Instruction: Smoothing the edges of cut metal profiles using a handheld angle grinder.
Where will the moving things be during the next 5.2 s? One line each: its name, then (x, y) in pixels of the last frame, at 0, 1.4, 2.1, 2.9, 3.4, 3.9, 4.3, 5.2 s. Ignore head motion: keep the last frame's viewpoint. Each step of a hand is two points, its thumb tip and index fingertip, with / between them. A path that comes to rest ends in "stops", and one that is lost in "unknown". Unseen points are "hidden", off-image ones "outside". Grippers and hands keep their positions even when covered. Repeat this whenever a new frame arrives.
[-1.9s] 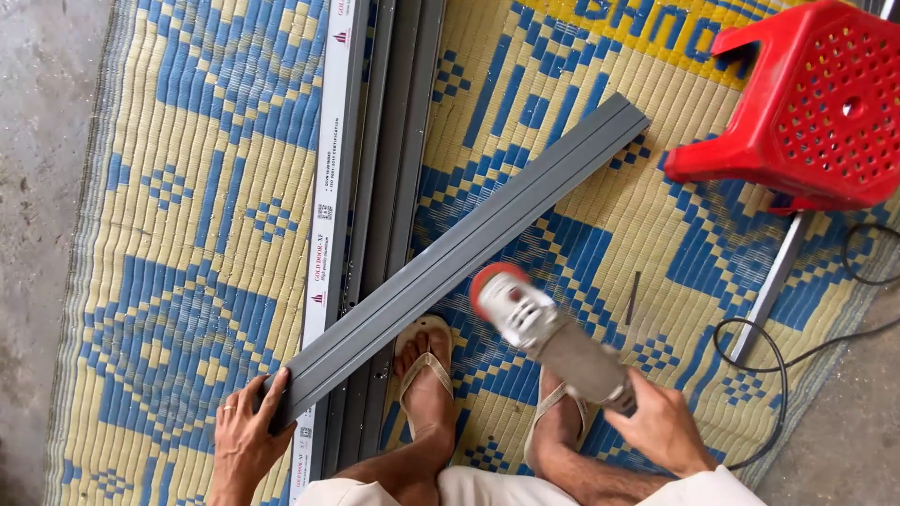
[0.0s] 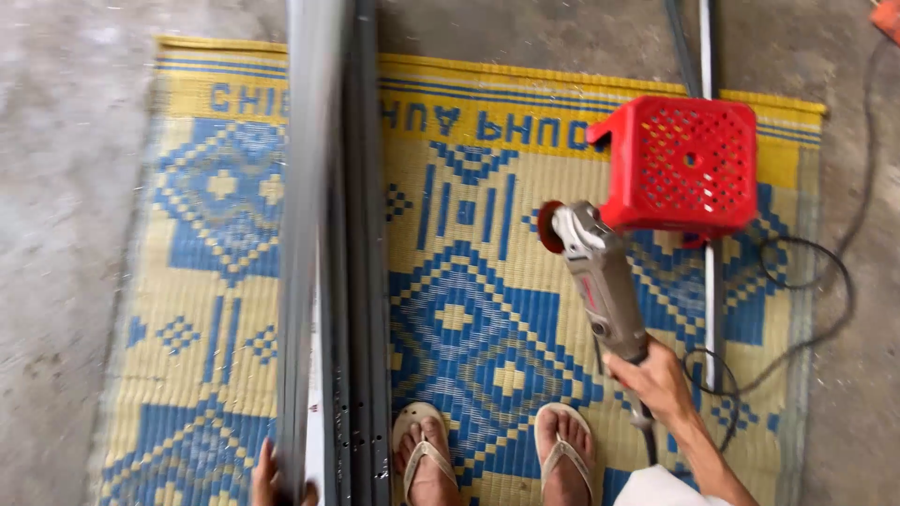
angle grinder: (598, 278) hidden (571, 343) (497, 335) (560, 251) (584, 200) (556, 355) (564, 307)
short grey metal profile: (309, 225) (334, 327) (369, 368) (401, 354) (415, 342) (411, 340) (415, 373) (412, 349)
left hand: (317, 472)/(266, 434) (440, 307)/(451, 306) (335, 393)/(318, 408) (360, 405)/(334, 413) (359, 407)/(332, 413) (355, 429)/(334, 433) (372, 452)/(368, 443) (357, 452)/(351, 422)

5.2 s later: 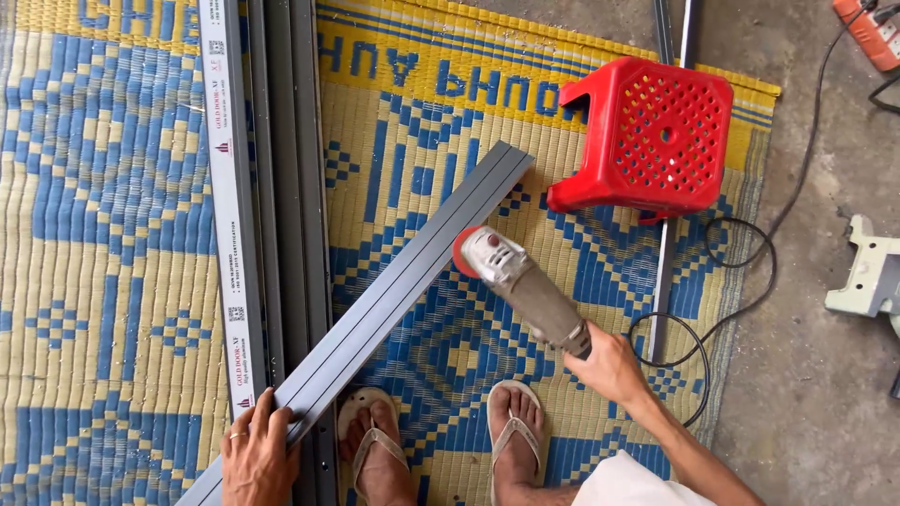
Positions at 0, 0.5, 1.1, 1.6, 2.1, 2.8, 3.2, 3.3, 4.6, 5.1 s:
angle grinder: (523, 288) (552, 269) (479, 304) (530, 247) (454, 325) (540, 252) (451, 324) (455, 314) (524, 324) (552, 317)
short grey metal profile: (359, 330) (326, 334) (289, 347) (285, 345) (289, 342) (290, 344) (285, 344) (287, 344) hidden hidden
left hand: (297, 447)/(289, 415) (233, 471)/(226, 424) (190, 478)/(188, 428) (181, 469)/(183, 417) stops
right hand: (566, 356)/(569, 335) (577, 343)/(586, 335) (523, 368)/(526, 350) (555, 314)/(563, 304) (506, 385)/(509, 353) (555, 327)/(565, 322) (504, 384)/(508, 358) (506, 378)/(510, 350) (551, 414)/(548, 390) (567, 391)/(540, 393)

